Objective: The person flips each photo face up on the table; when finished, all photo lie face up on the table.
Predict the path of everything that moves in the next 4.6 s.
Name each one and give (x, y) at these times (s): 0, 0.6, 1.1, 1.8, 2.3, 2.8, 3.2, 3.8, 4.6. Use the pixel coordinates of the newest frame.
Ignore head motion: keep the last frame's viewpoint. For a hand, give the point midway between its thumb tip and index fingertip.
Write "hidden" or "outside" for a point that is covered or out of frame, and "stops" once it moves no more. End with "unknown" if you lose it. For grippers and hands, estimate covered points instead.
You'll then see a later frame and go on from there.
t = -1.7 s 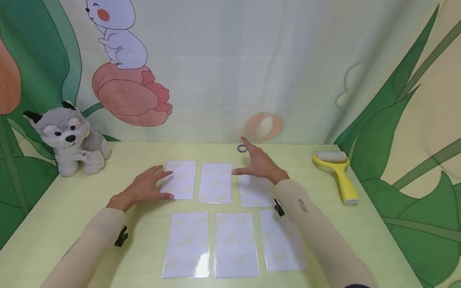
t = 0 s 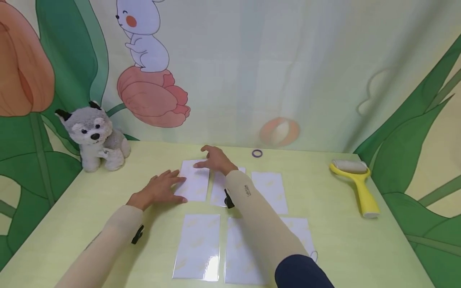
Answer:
photo of a woman in a red dress: (193, 181) (191, 179) (192, 171) (197, 158) (195, 162) (192, 162) (192, 162) (188, 157) (185, 150)
right hand: (200, 157) (201, 159) (202, 153) (207, 143) (206, 140) (204, 140) (204, 140) (206, 141) (207, 145)

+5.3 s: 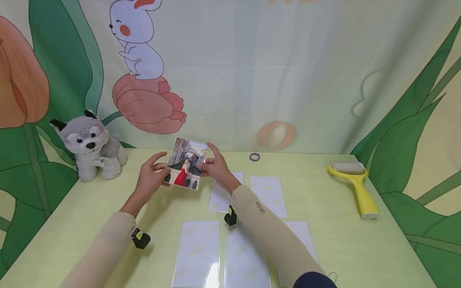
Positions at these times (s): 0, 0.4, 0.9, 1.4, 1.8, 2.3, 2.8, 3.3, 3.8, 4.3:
photo of a woman in a red dress: (185, 164) (181, 169) (178, 174) (177, 172) (175, 180) (173, 189) (173, 190) (173, 190) (173, 189) (171, 186)
left hand: (174, 158) (174, 153) (174, 156) (171, 155) (173, 163) (172, 172) stops
right hand: (205, 152) (200, 154) (197, 159) (194, 172) (192, 179) (188, 187) (188, 188) (188, 188) (190, 187) (208, 170)

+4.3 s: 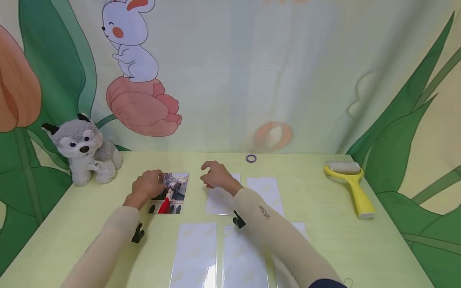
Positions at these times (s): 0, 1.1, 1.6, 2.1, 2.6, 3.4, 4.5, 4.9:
dark photo of a dancer in pink: (221, 197) (221, 197) (218, 191) (214, 173) (206, 172) (201, 173) (192, 167) (192, 162)
left hand: (169, 177) (216, 199) (216, 199) (224, 185) (222, 173) (214, 167) (202, 159) (198, 154)
right hand: (204, 172) (230, 174) (228, 167) (226, 156) (226, 150) (223, 151) (222, 155) (221, 158)

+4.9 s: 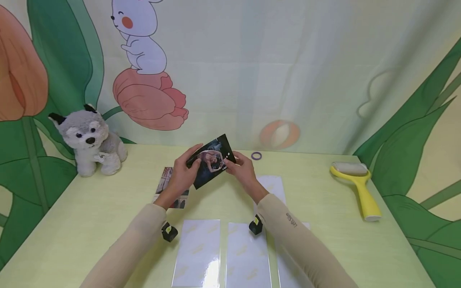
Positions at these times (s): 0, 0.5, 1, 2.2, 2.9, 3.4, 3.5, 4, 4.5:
dark photo of a dancer in pink: (211, 161) (210, 160) (215, 164) (215, 177) (215, 183) (216, 188) (216, 188) (217, 189) (217, 184)
left hand: (204, 151) (202, 150) (203, 152) (206, 161) (207, 167) (209, 173) (209, 174) (210, 175) (211, 178)
right hand: (226, 155) (228, 155) (232, 154) (227, 166) (227, 177) (227, 180) (227, 181) (228, 182) (235, 175)

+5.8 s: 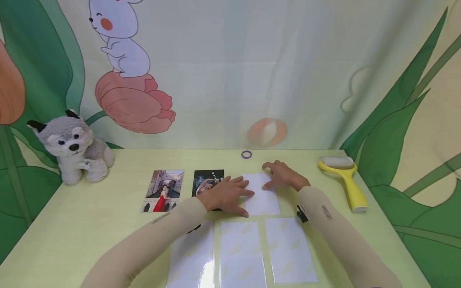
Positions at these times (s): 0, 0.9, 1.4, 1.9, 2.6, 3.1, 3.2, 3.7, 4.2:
photo of a red parrot: (261, 194) (258, 172) (259, 165) (259, 162) (256, 165) (253, 164) (253, 163) (247, 159) (247, 159)
left hand: (250, 199) (252, 182) (258, 178) (256, 171) (249, 167) (246, 162) (245, 161) (238, 153) (237, 152)
right hand: (260, 174) (261, 151) (264, 148) (263, 145) (258, 147) (260, 145) (260, 145) (258, 149) (257, 153)

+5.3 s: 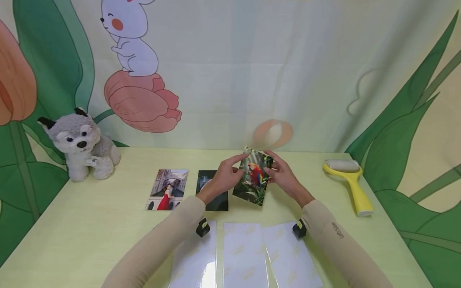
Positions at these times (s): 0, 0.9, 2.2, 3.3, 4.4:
photo of a red parrot: (253, 176) (249, 172) (254, 186) (253, 190) (249, 190)
left hand: (246, 160) (240, 154) (244, 170) (241, 178) (218, 182)
right hand: (261, 158) (258, 159) (261, 181) (258, 184) (234, 183)

